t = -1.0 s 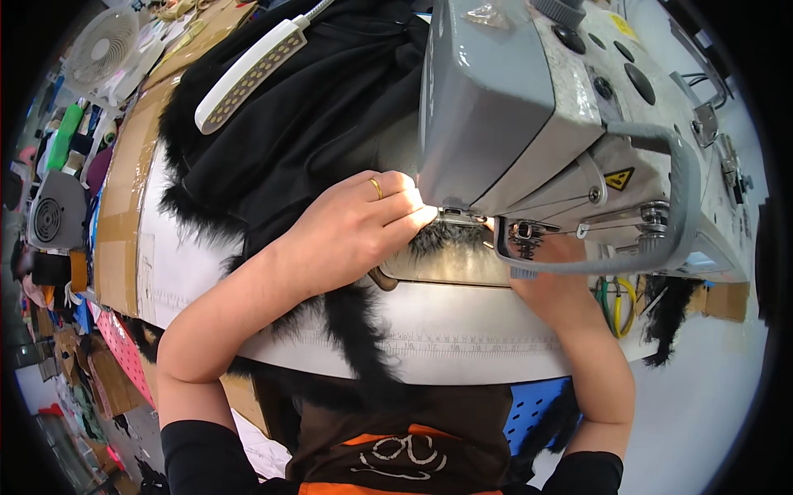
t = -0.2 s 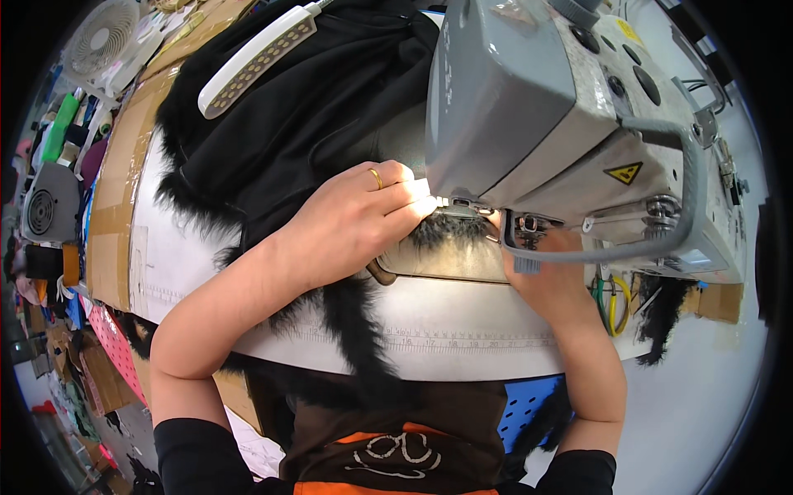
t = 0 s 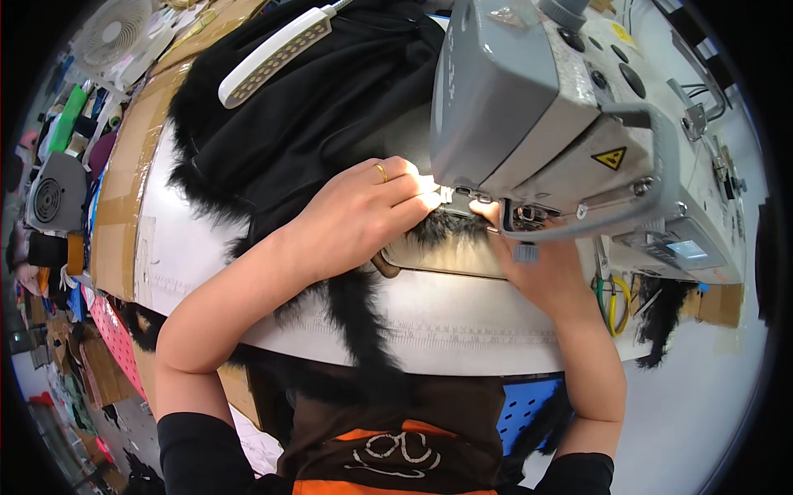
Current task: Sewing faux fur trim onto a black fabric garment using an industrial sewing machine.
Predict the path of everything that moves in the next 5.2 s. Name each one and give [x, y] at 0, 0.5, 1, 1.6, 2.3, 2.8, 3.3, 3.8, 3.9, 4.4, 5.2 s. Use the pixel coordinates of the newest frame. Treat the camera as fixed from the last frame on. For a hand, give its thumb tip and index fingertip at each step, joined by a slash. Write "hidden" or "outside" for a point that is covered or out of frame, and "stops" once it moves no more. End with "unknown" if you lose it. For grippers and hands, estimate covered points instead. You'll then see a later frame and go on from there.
black garment with faux fur trim: [312, 136] [308, 157] [305, 158] [316, 109] [308, 146] [309, 152] [309, 147] [307, 140] stops
left hand: [403, 219]/[423, 205] [390, 239]/[404, 219] [378, 251]/[388, 225] [332, 179]/[360, 159] [388, 237]/[408, 216] [373, 247]/[407, 220] [387, 240]/[422, 216] [395, 228]/[430, 209] [394, 225]/[429, 206] [392, 224]/[427, 205] [386, 234]/[424, 214]
right hand: [500, 249]/[499, 233] [489, 252]/[483, 235] [484, 253]/[473, 221] [483, 251]/[452, 218] [493, 247]/[459, 217] [495, 241]/[465, 230] [527, 240]/[488, 224] [524, 234]/[509, 226] [524, 235]/[506, 224] [526, 238]/[501, 221] [524, 239]/[498, 222]

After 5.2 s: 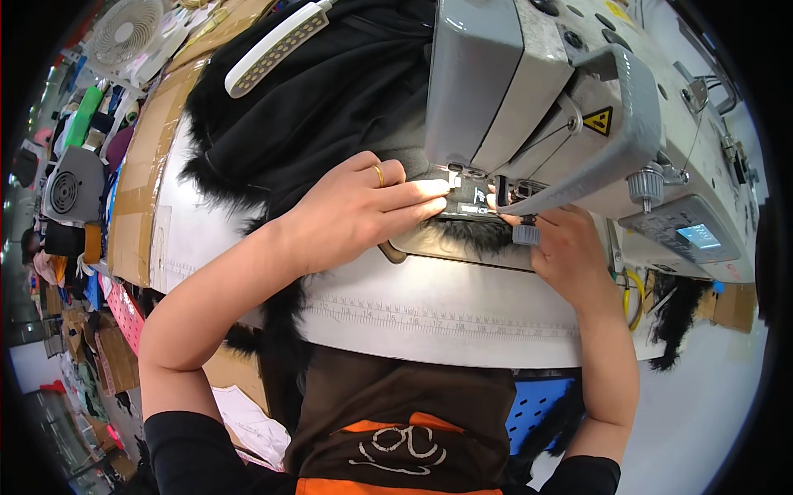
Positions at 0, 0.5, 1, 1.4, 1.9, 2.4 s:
left hand: [396, 223]/[434, 204] [397, 222]/[434, 201] [398, 215]/[429, 200] [400, 214]/[429, 198] [397, 210]/[419, 198] [399, 204]/[423, 194]
right hand: [536, 231]/[509, 214] [537, 232]/[517, 216] [536, 229]/[522, 218] [526, 245]/[525, 227] [526, 243]/[528, 222] [534, 241]/[521, 216]

